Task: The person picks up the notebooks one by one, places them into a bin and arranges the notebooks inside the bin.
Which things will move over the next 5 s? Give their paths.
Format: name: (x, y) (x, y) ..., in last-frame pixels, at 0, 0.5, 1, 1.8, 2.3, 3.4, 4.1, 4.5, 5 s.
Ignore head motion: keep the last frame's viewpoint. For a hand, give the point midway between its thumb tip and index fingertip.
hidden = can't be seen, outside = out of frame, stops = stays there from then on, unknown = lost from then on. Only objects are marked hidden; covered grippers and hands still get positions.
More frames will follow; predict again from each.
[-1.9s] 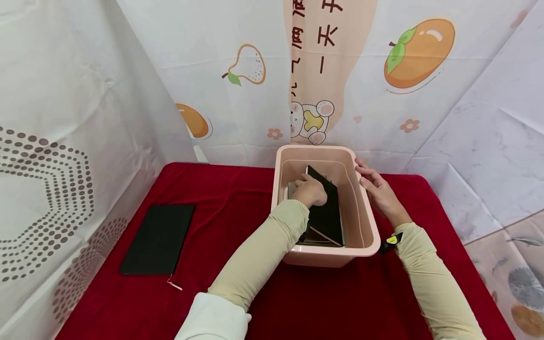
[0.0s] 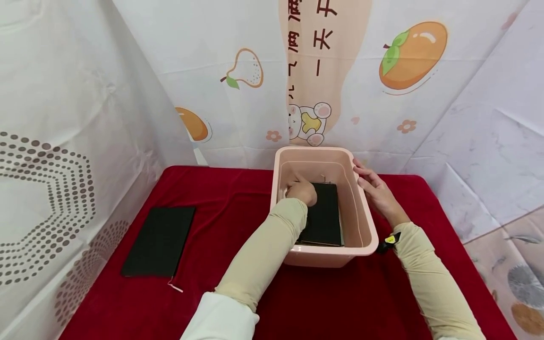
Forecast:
left hand: (302, 185) (316, 178) (323, 151) (308, 134) (286, 141) (233, 153) (193, 166) (179, 182) (171, 193)

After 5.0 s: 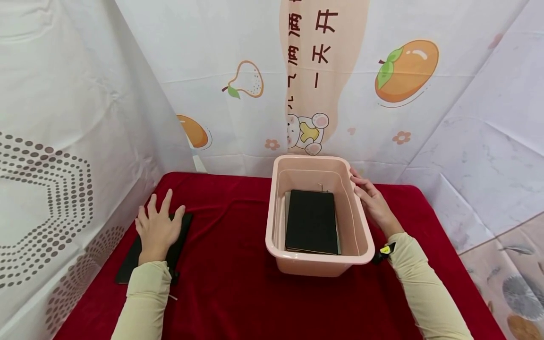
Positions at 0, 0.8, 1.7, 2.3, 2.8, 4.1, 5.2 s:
black notebook with ribbon bookmark: (155, 248) (155, 248) (160, 248) (157, 248) (156, 248) (159, 245) (163, 237)
left hand: (170, 198) (160, 208) (150, 232) (140, 245) (140, 243) (139, 232) (137, 221)

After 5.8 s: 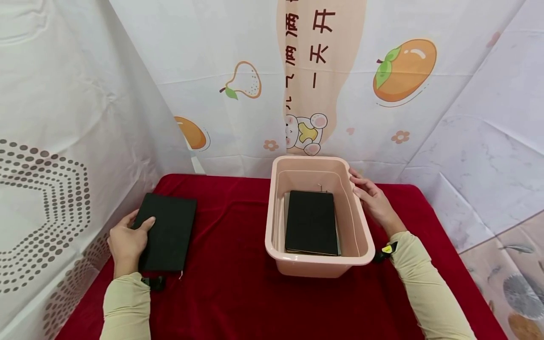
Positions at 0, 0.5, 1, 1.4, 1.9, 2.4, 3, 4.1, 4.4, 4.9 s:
black notebook with ribbon bookmark: (164, 233) (167, 224) (172, 216) (176, 209) (183, 199) (190, 190) (197, 183) (224, 166) (231, 160) (247, 156)
left hand: (138, 215) (141, 205) (145, 199) (150, 191) (157, 180) (163, 170) (169, 162) (196, 143) (204, 138) (218, 133)

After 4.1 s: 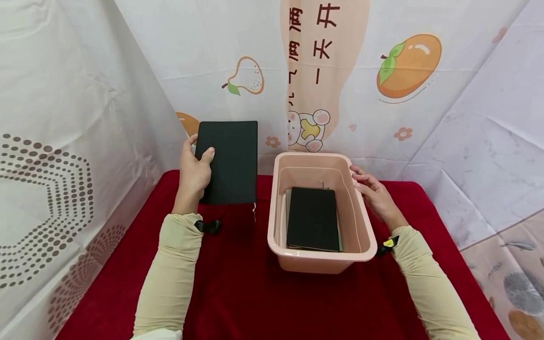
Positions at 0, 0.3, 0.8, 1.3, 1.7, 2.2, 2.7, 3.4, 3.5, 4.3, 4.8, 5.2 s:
black notebook with ribbon bookmark: (226, 162) (234, 156) (249, 153) (265, 148) (274, 149) (291, 155) (303, 159) (313, 163) (316, 164) (321, 178) (321, 189) (320, 196)
left hand: (199, 139) (206, 134) (221, 130) (237, 125) (248, 125) (267, 130) (281, 134) (290, 137) (292, 137) (299, 149) (302, 159) (303, 165)

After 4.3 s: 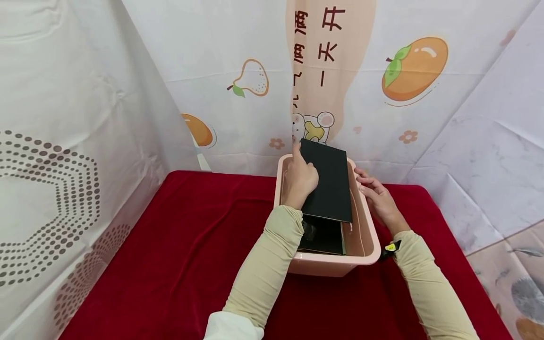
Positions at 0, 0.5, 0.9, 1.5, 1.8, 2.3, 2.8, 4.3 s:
black notebook with ribbon bookmark: (325, 180) (324, 191) (324, 198) (323, 208) (323, 209) (323, 209) (322, 211) (316, 218)
left hand: (303, 151) (306, 161) (307, 167) (307, 176) (308, 178) (308, 181) (306, 185) unknown

